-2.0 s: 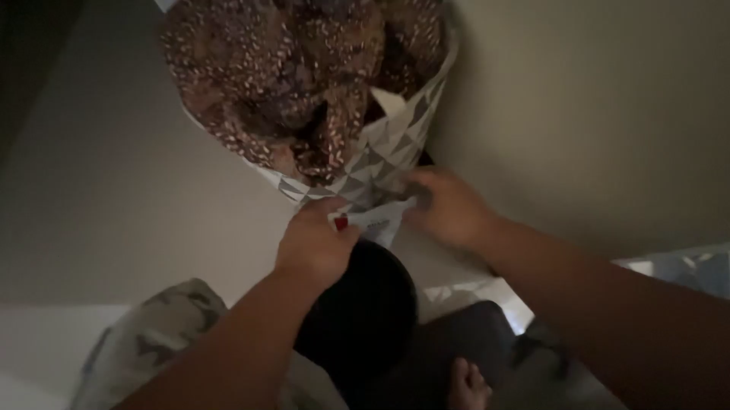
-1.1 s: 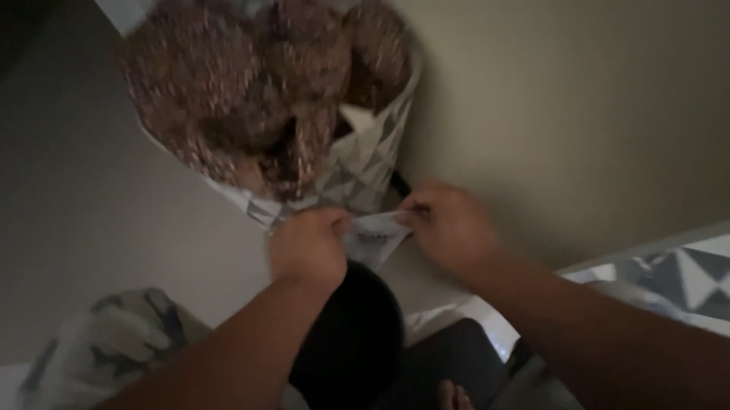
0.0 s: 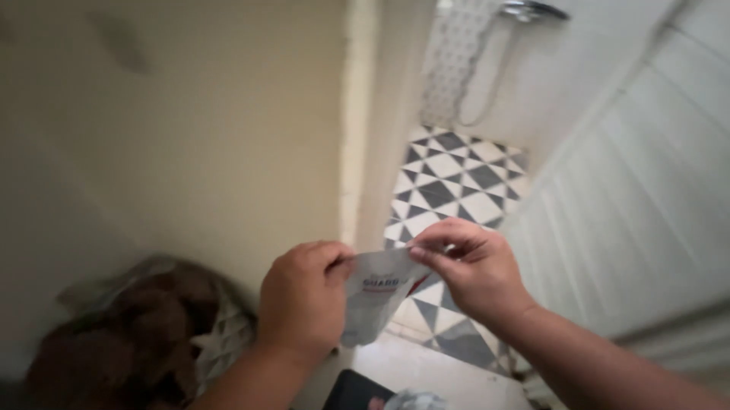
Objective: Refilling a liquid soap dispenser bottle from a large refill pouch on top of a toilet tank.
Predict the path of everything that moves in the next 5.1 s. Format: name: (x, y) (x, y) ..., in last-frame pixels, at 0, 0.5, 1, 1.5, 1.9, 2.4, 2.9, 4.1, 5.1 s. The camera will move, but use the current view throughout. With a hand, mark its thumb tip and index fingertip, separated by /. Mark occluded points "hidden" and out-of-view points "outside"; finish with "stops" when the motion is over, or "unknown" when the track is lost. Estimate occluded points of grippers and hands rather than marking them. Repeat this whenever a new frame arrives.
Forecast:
white and red Biore Guard refill pouch: (375, 297) (542, 227) (562, 117) (535, 32) outside outside outside outside outside
left hand: (351, 264)/(350, 258) (530, 173)/(525, 164) (552, 74)/(548, 71) outside outside outside outside outside outside
right hand: (415, 252)/(411, 253) (575, 183)/(574, 164) (587, 94)/(582, 98) (559, 1)/(554, 9) outside outside outside outside outside

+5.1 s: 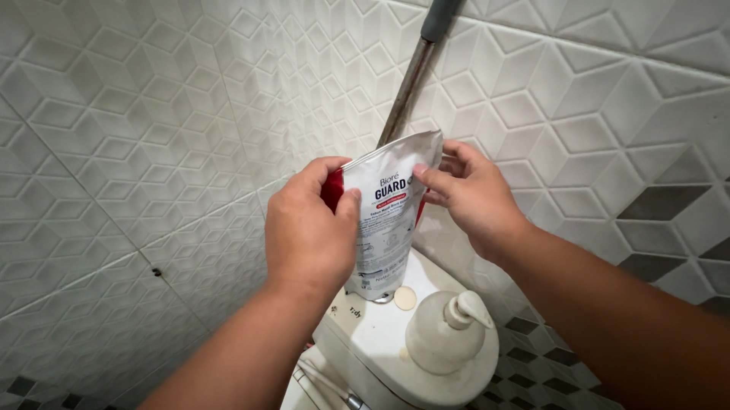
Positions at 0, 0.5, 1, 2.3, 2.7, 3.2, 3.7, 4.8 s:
white and red Biore Guard refill pouch: (383, 216) (445, 222) stops
translucent soap dispenser bottle: (444, 333) (444, 333) (504, 342) (520, 351) (506, 321) (509, 328) (517, 337) (507, 330)
white dispenser pump with tube: (465, 310) (465, 310) (533, 311) (505, 281) (500, 260) (502, 265) (512, 268) (507, 277)
left hand: (355, 192)/(347, 166) (420, 234)/(431, 180) (511, 340)/(511, 296) (484, 283)/(468, 299) (472, 256)/(457, 278) (477, 263)/(465, 284) (488, 267)/(481, 285) (490, 286)/(457, 279)
right hand: (417, 169)/(422, 149) (488, 227)/(482, 194) (500, 372)/(488, 282) (493, 352)/(482, 304) (547, 276)/(496, 296) (513, 336)/(478, 302) (513, 345)/(480, 303) (487, 356)/(486, 302)

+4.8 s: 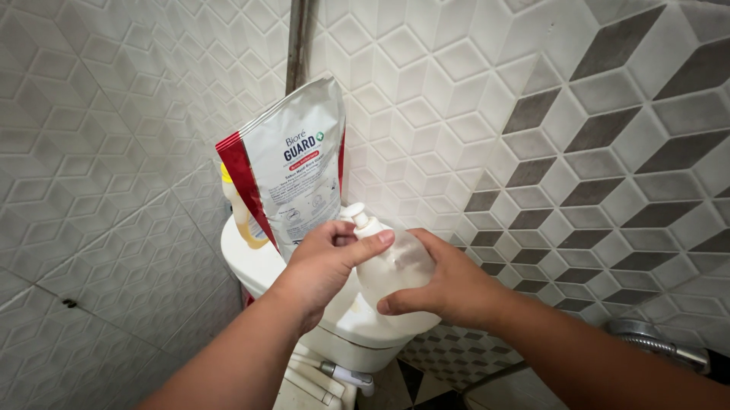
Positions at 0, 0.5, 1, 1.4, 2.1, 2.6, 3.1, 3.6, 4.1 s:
translucent soap dispenser bottle: (398, 274) (399, 281) (404, 294) (403, 294) (403, 292) (403, 294) (408, 285) (417, 283) (415, 282)
white dispenser pump with tube: (364, 223) (365, 224) (359, 241) (359, 242) (361, 249) (358, 250) (350, 255) (334, 258) (323, 263)
left hand: (383, 234)/(361, 232) (385, 242)/(369, 240) (380, 265)/(367, 247) (378, 270)/(372, 243) (375, 277)/(368, 247) (389, 281)/(371, 243) (361, 257)/(343, 256) (326, 252)/(317, 251) (301, 258)/(307, 261)
right hand: (379, 305)/(389, 249) (381, 308)/(390, 251) (394, 328)/(387, 260) (393, 333)/(389, 255) (398, 331)/(386, 256) (402, 338)/(389, 263) (399, 328)/(405, 245) (410, 323)/(416, 246) (405, 322)/(416, 248)

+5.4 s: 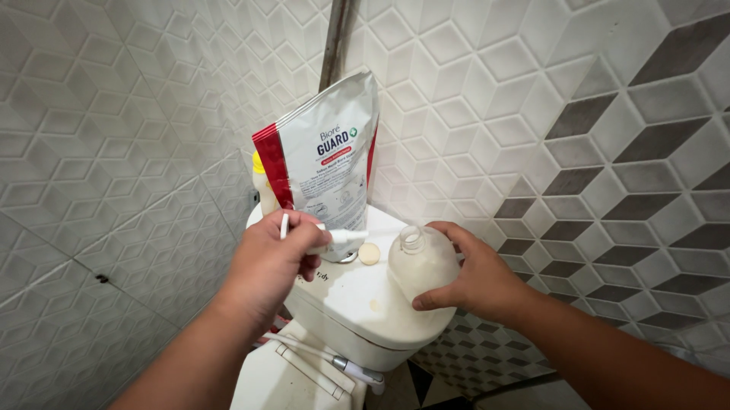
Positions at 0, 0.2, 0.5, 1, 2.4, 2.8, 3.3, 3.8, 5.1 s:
translucent soap dispenser bottle: (423, 265) (423, 265) (424, 262) (419, 267) (394, 296) (394, 296) (391, 286) (363, 290) (360, 289)
white dispenser pump with tube: (339, 238) (337, 241) (337, 249) (366, 265) (385, 223) (397, 225) (389, 220) (401, 228) (392, 223)
left hand: (324, 233)/(318, 232) (320, 237)/(316, 235) (323, 253)/(318, 246) (373, 279)/(359, 257) (372, 232)/(379, 216) (366, 243)/(366, 217) (403, 325)/(365, 235) (380, 328)/(335, 243) (386, 334)/(338, 242)
right hand: (412, 306)/(422, 233) (413, 307)/(421, 228) (413, 300)/(426, 228) (416, 304)/(422, 230) (389, 242)/(382, 218) (389, 244)/(391, 224) (385, 237)/(396, 214) (397, 243)/(415, 226) (385, 244)/(414, 236)

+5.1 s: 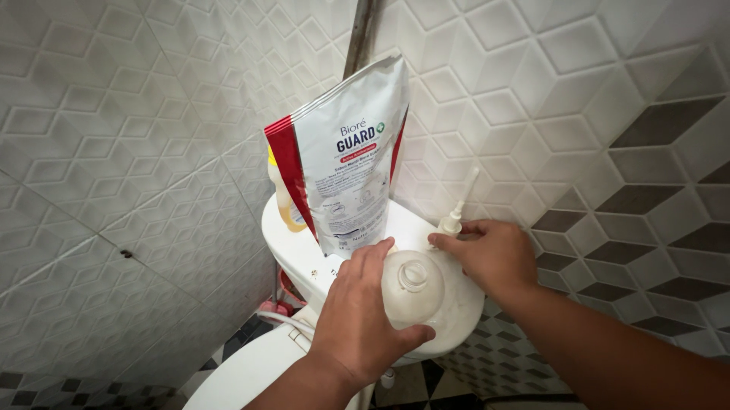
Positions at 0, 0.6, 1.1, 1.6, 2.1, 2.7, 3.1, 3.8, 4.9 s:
white and red Biore Guard refill pouch: (344, 163) (344, 163) (344, 163) (344, 163) (316, 159) (313, 158) (276, 151) (224, 178) (217, 292)
translucent soap dispenser bottle: (411, 288) (402, 285) (389, 286) stops
white dispenser pump with tube: (451, 224) (446, 224) (446, 221) (378, 231) stops
left hand: (428, 336)/(387, 236) (419, 332)/(371, 229) (374, 327)/(372, 231) (314, 220)/(282, 202) (296, 194)/(296, 192) (292, 198)/(290, 207) (255, 198)/(255, 208) (206, 217)/(210, 231) (197, 234)/(196, 236)
right hand: (431, 243)/(460, 238) (438, 249)/(467, 235) (446, 230)/(450, 229) (406, 180)/(411, 154) (373, 140)/(375, 135) (375, 132)/(370, 133) (359, 113)/(352, 119) (339, 126)/(342, 132) (245, 265)/(257, 244)

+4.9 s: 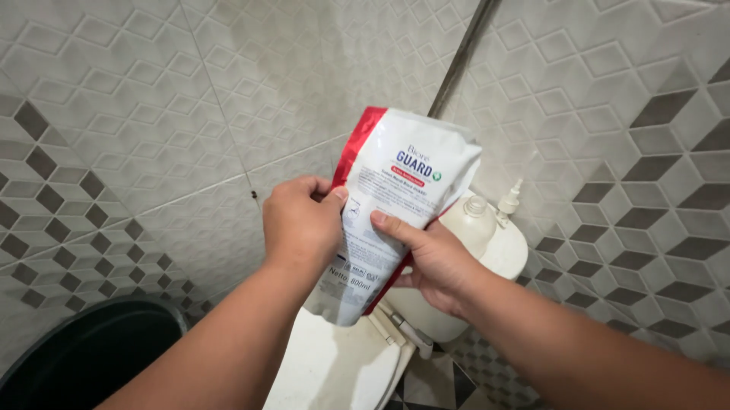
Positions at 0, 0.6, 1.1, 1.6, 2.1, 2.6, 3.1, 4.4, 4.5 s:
white and red Biore Guard refill pouch: (387, 210) (360, 218) (374, 209) (384, 211) (376, 207) (353, 208) stops
left hand: (341, 190)/(335, 194) (333, 196)/(328, 198) (352, 211)/(339, 202) (306, 242)/(283, 241) (338, 253)/(311, 234) (311, 249)/(295, 229) (313, 226)/(296, 213) stops
right hand: (377, 215)/(371, 213) (378, 223)/(359, 230) (387, 213)/(369, 220) (406, 208)/(386, 216) (402, 202)/(376, 212) (434, 182)/(403, 189) (437, 184)/(406, 187) (435, 191)/(407, 192) (436, 191)/(407, 193)

